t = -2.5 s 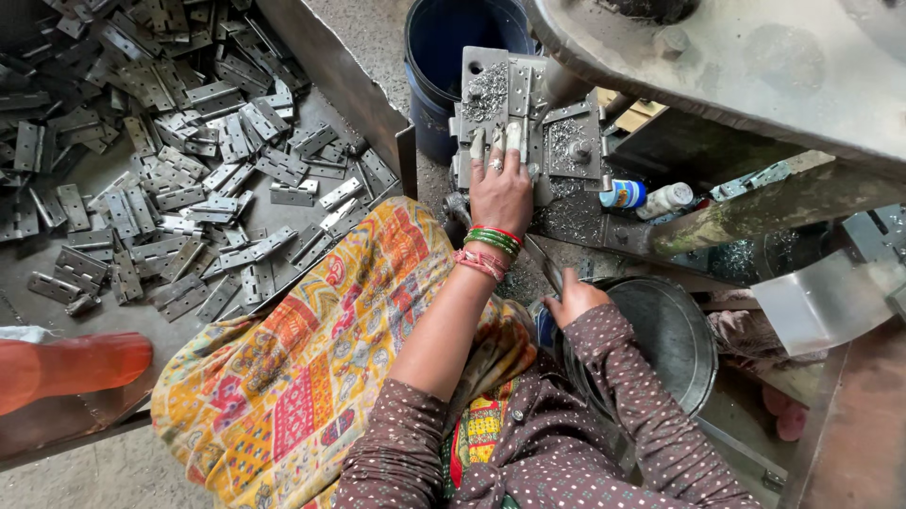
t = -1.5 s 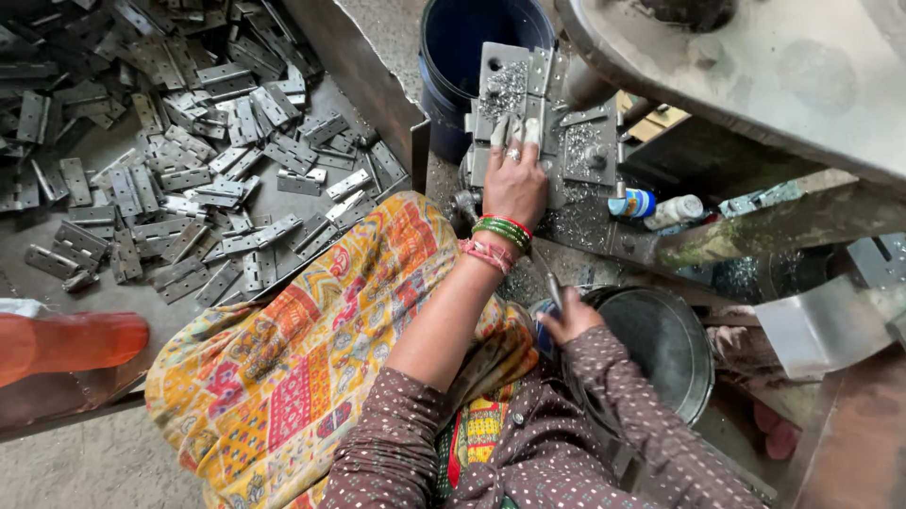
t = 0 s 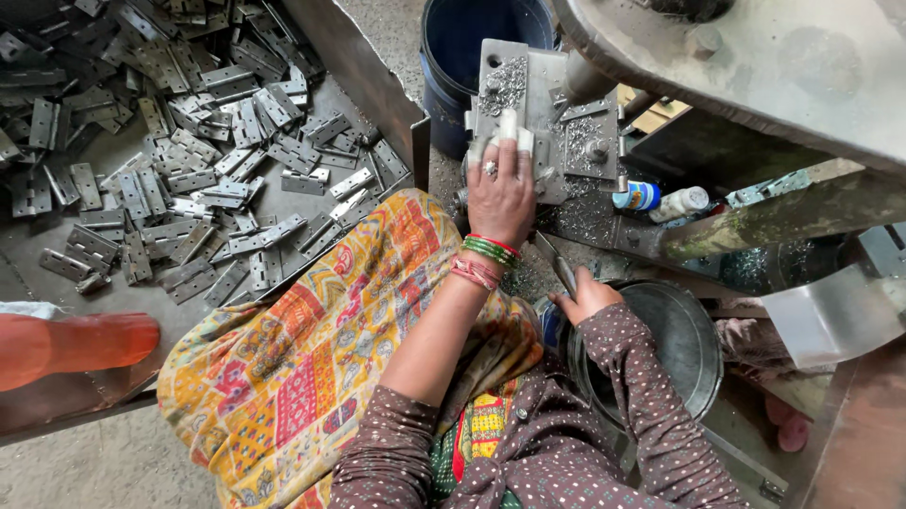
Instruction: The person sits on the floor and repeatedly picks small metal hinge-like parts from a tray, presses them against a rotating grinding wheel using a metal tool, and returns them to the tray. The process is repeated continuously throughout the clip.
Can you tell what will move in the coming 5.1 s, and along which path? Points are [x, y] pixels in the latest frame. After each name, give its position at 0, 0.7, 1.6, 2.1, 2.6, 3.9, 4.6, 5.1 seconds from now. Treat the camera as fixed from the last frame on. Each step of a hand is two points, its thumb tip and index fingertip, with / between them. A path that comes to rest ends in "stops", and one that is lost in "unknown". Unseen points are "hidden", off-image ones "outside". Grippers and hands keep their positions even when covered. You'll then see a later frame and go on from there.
metal lever handle: [559, 264] [549, 259] [554, 246] [560, 263] [553, 212] [575, 233] [570, 227] [546, 239]
steel hinge: [521, 134] [538, 110] [539, 87] [554, 66] [554, 66] [554, 66] [554, 66] [546, 42]
steel hinge: hidden hidden hidden hidden [232, 189] [530, 93] [536, 118] [532, 80]
steel hinge: hidden hidden hidden hidden hidden [523, 117] [567, 134] [545, 109]
left hand: [527, 179]/[523, 153] [542, 147]/[538, 136] [533, 140]/[530, 139] [531, 162]/[532, 146] [259, 187]/[258, 173] [515, 117]/[521, 82] [554, 161]/[549, 142] [540, 120]/[538, 111]
right hand: [553, 297]/[580, 285] [538, 283]/[558, 269] [544, 277]/[575, 262] [549, 298]/[566, 270] [554, 251]/[580, 236] [569, 264]/[599, 253] [562, 257]/[592, 244] [542, 265]/[564, 251]

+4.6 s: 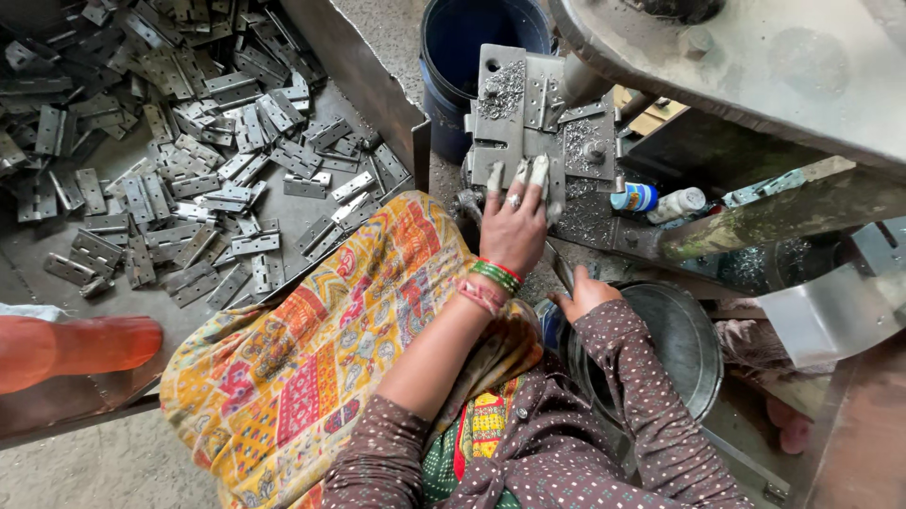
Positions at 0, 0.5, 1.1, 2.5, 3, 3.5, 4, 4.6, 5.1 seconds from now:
metal lever handle: [559, 267] [537, 275] [532, 279] [517, 287] [523, 281] [524, 270] [524, 265] [519, 273] [514, 274]
steel hinge: [542, 103] [535, 88] [532, 78] hidden hidden hidden hidden hidden hidden
steel hinge: [524, 173] [520, 135] [518, 124] [502, 120] hidden hidden hidden hidden hidden
steel hinge: [555, 181] [534, 155] [534, 155] [534, 155] [499, 204] [489, 159] [490, 140] [487, 147] [487, 136]
left hand: [541, 213]/[537, 193] [528, 172]/[526, 162] [526, 156]/[522, 149] [501, 161]/[499, 163] [496, 229]/[497, 219] [493, 193]/[489, 176] [498, 174]/[495, 159] [496, 179]/[492, 173] [492, 172]/[490, 170]
right hand: [552, 297]/[580, 283] [534, 300]/[555, 286] [527, 305]/[548, 291] [509, 313]/[532, 299] [511, 306]/[542, 292] [513, 297]/[545, 282] [514, 292]/[542, 276] [506, 299]/[533, 287] [502, 297]/[531, 273]

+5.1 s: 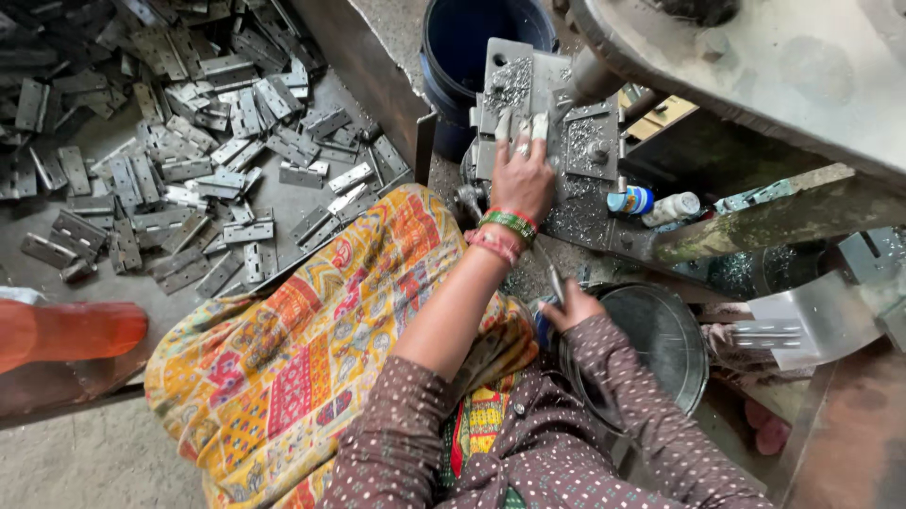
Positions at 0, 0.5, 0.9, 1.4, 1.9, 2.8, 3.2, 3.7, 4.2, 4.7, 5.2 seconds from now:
metal lever handle: [551, 276] [545, 277] [543, 272] [587, 234] [564, 233] [540, 246] [533, 244] [532, 259] [529, 273] [532, 285] [550, 280]
steel hinge: [535, 130] [540, 116] [550, 86] [530, 80] [530, 80] [530, 80] [516, 60] [523, 62] [532, 62] hidden hidden
steel hinge: hidden hidden hidden hidden [143, 257] [498, 138] [503, 109] [513, 114] [520, 108] [531, 108] hidden
steel hinge: hidden hidden hidden hidden hidden [527, 135] [528, 128] [528, 128] [528, 128] [528, 128] [522, 188]
left hand: [541, 168]/[537, 165] [542, 167]/[537, 156] [548, 136]/[544, 128] [318, 179]/[315, 174] [149, 244]/[151, 247] [518, 181]/[511, 153] [515, 147]/[510, 140] [521, 149]/[517, 147] [525, 160]/[521, 151] [531, 161]/[527, 159] [533, 225]/[531, 207]
right hand: [538, 299]/[567, 275] [535, 302]/[560, 285] [534, 289]/[554, 284] [581, 269]/[611, 261] [559, 268]/[590, 259] [528, 270]/[558, 257] [525, 271]/[553, 260] [521, 285]/[547, 272] [520, 298]/[543, 283] [521, 309]/[543, 292] [535, 301]/[565, 293]

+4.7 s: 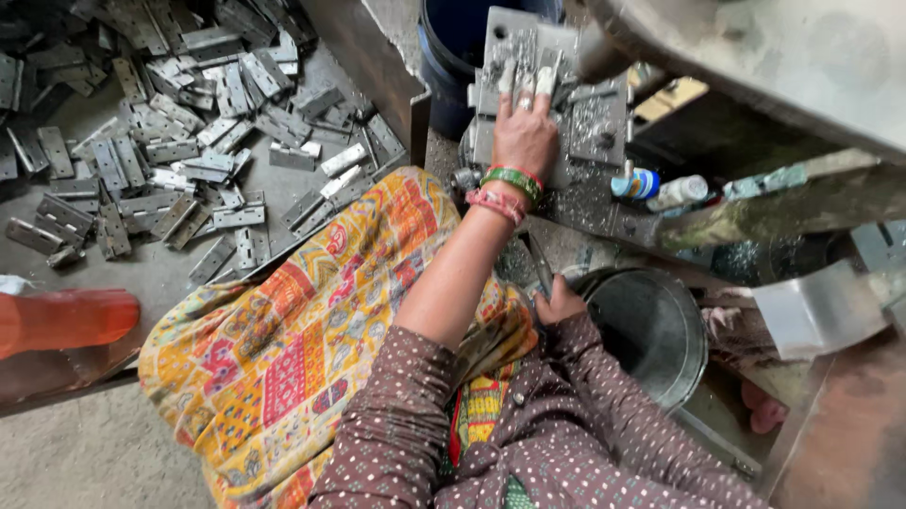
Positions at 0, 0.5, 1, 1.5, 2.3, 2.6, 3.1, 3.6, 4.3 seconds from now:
metal lever handle: [539, 263] [559, 257] [554, 239] [559, 238] [559, 249] [551, 261] [552, 267] [578, 213] [566, 231]
steel hinge: [561, 139] [534, 157] [526, 110] [539, 101] [553, 81] [560, 93] [563, 83] [523, 61] [523, 61]
left hand: [542, 132]/[537, 130] [544, 199]/[543, 180] [542, 146]/[543, 123] [552, 141]/[545, 122] [558, 123]/[552, 113] [553, 151]/[549, 135] [562, 144]/[556, 139] [334, 165]/[304, 152] [229, 220]/[192, 205]
right hand: [528, 288]/[551, 270] [543, 279]/[574, 271] [543, 270]/[574, 260] [547, 267]/[578, 257] [552, 279]/[578, 268] [541, 287]/[564, 276] [540, 286]/[561, 275] [583, 247]/[616, 246] [568, 261]/[597, 251]

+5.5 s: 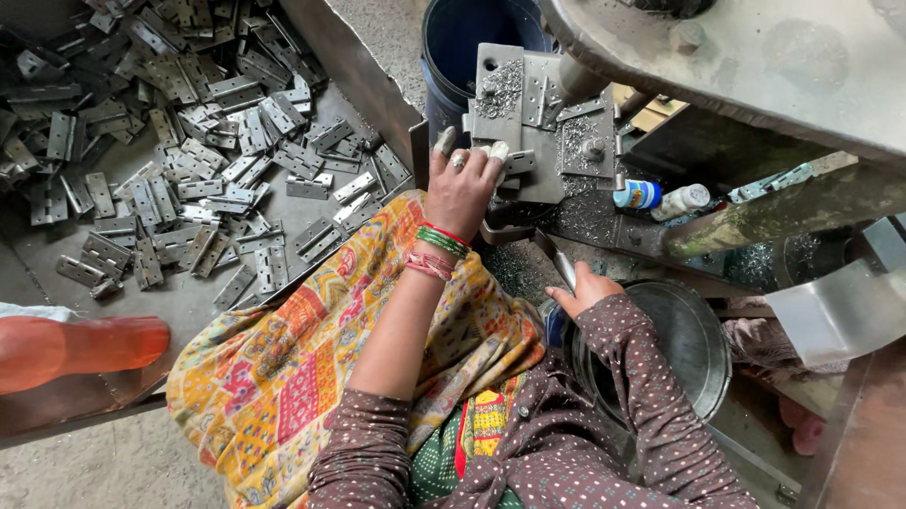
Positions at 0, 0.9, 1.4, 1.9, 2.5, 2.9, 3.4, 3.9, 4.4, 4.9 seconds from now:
metal lever handle: [559, 262] [563, 256] [561, 257] [557, 261] [567, 324] [567, 324] [567, 324] [508, 272] [506, 267] [496, 287]
steel hinge: [541, 102] [541, 102] [541, 102] [541, 102] [541, 102] [541, 102] [541, 102] [541, 102] [494, 137] [484, 122]
steel hinge: [512, 163] [512, 149] [508, 145] [489, 160] [556, 287] [507, 316] [502, 314] [484, 217] [479, 173] [468, 161]
left hand: [487, 172]/[494, 160] [483, 166]/[493, 136] [478, 169]/[486, 138] [473, 184]/[486, 153] [509, 311]/[512, 285] [486, 322]/[498, 298] [479, 353]/[473, 312] [486, 247]/[493, 232] [487, 202]/[482, 197] [477, 192]/[473, 184]
right hand: [550, 291]/[582, 282] [551, 284]/[585, 278] [548, 285]/[583, 280] [543, 282]/[569, 260] [576, 279]/[560, 277] [518, 300]/[505, 292] [526, 295]/[514, 295] [518, 294]/[519, 276] [503, 312]/[527, 277] [496, 314]/[515, 306]

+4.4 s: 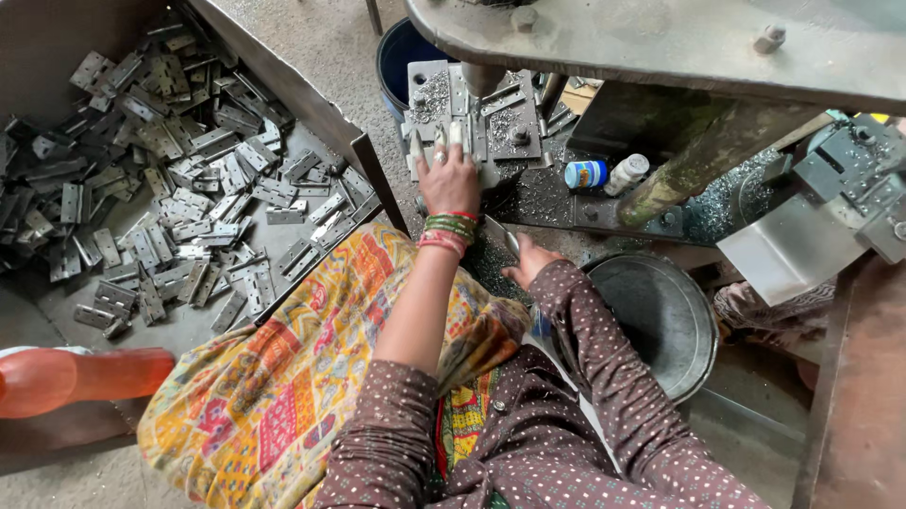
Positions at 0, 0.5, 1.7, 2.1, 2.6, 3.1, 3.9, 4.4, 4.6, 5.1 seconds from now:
metal lever handle: [507, 240] [501, 264] [501, 269] [507, 253] [505, 249] [511, 249] [512, 249] [508, 264] stops
steel hinge: [459, 137] [447, 127] [438, 98] hidden hidden hidden hidden hidden hidden hidden
steel hinge: [480, 139] [480, 139] [480, 139] [459, 162] [449, 140] [453, 143] [452, 126] [454, 121] [456, 126] [460, 113]
steel hinge: hidden hidden hidden [463, 162] [455, 156] [449, 146] stops
left hand: [470, 163]/[466, 161] [459, 154]/[455, 149] [445, 129]/[445, 133] [449, 190]/[449, 179] [448, 152]/[445, 137] [454, 169]/[452, 151] [453, 153]/[451, 150] stops
right hand: [504, 272]/[524, 237] [499, 278]/[517, 269] [490, 280]/[509, 269] [489, 256]/[510, 237] [490, 254]/[505, 234] [493, 253]/[509, 233] [494, 259]/[511, 236] [491, 278]/[510, 265] [488, 282]/[513, 254] [488, 281]/[510, 262]

